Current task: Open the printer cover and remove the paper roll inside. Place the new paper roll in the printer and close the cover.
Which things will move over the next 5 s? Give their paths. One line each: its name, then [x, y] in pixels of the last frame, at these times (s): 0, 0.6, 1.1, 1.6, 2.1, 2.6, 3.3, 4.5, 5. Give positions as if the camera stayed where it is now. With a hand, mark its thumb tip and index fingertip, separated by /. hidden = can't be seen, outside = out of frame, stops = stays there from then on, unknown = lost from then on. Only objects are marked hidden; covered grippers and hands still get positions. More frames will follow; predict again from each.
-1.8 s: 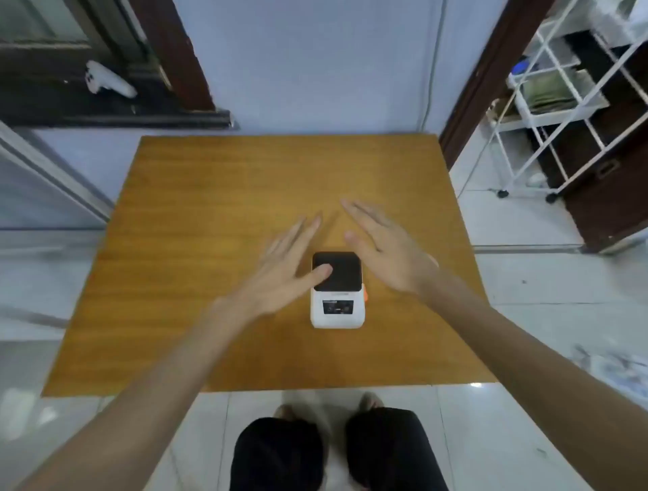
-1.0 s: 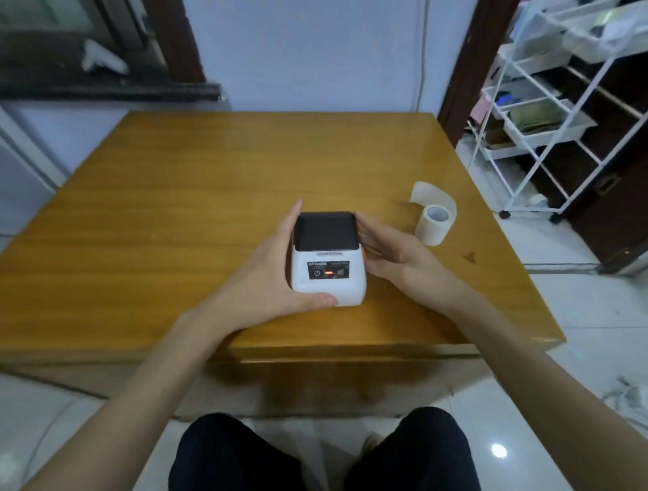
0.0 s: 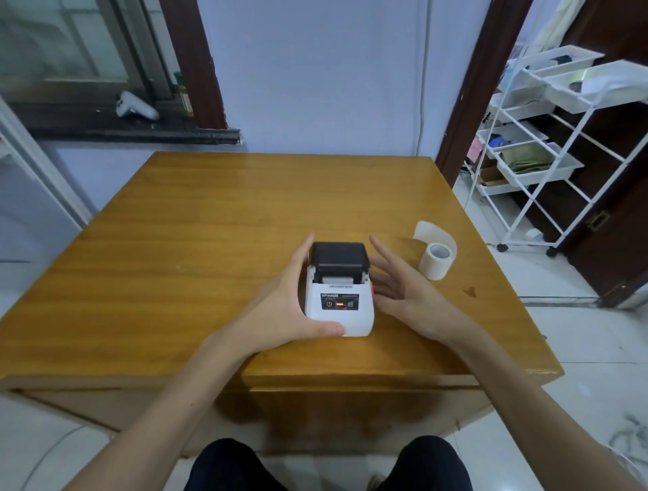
thin white paper roll: hidden [338, 276] [338, 276] [332, 275] [390, 274] [471, 285] stops
thick white paper roll with loose end: [435, 260] [435, 260] [435, 260] [435, 260] [435, 260] [435, 260] [432, 262] [432, 259] [369, 249]
left hand: [346, 331]/[313, 228] [345, 331]/[311, 229] [344, 331]/[311, 230] [348, 330]/[312, 226] [347, 331]/[316, 231] [347, 331]/[318, 230] [349, 330]/[317, 229] [349, 329]/[318, 231] [347, 330]/[342, 267]
right hand: [370, 300]/[368, 239] [371, 232]/[353, 245] [368, 229]/[372, 251] [336, 277]/[329, 276] [392, 274]/[383, 269] [462, 266]/[468, 254] [423, 252]/[416, 246] [421, 246]/[423, 246] [375, 236]/[366, 239]

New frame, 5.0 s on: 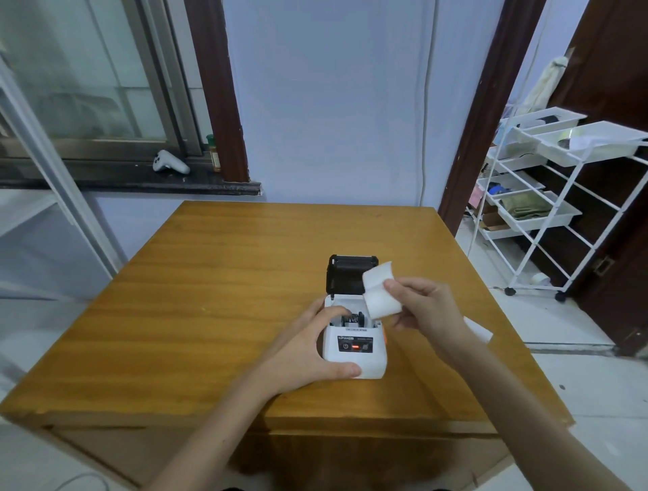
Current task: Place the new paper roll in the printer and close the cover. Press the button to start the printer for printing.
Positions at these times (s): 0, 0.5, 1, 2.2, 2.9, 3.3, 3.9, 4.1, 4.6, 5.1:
thick white paper roll with loose end: [383, 298] [358, 301] [352, 307] [352, 314] [358, 321] [358, 321] [358, 321] hidden hidden hidden
left hand: [363, 373]/[357, 313] [363, 372]/[359, 310] [361, 369]/[345, 316] [360, 371]/[340, 315] [362, 373]/[355, 320] [361, 372]/[354, 316] [360, 369]/[350, 322] [359, 371]/[348, 318] [362, 381]/[353, 301] [362, 385]/[355, 304]
right hand: [386, 285]/[378, 287] [358, 284]/[353, 289] [355, 292]/[349, 297] [368, 321]/[357, 319] [395, 283]/[381, 292] [374, 266]/[359, 264] [367, 307]/[355, 293] [367, 306]/[355, 294] [366, 316]/[367, 286] [369, 316]/[366, 289]

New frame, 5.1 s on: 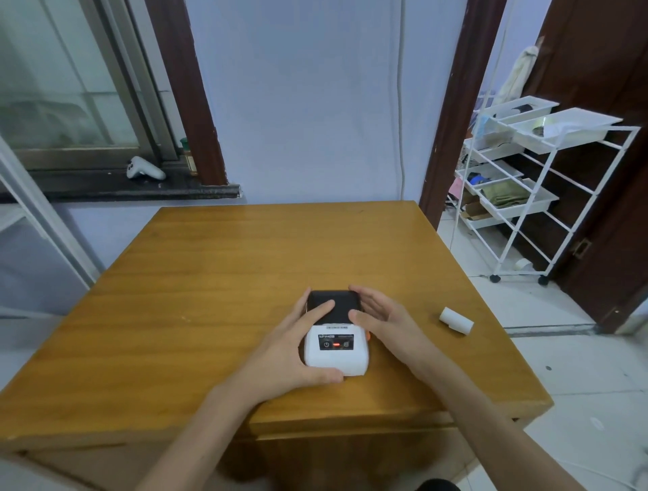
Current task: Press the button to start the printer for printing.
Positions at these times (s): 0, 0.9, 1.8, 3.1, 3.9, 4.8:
left hand: [345, 382]/[336, 302] [351, 371]/[315, 279] stops
right hand: [350, 313]/[346, 286] [366, 305]/[354, 286] [362, 314]/[355, 284] [362, 314]/[354, 285] [345, 336]/[349, 283] [360, 309]/[353, 285]

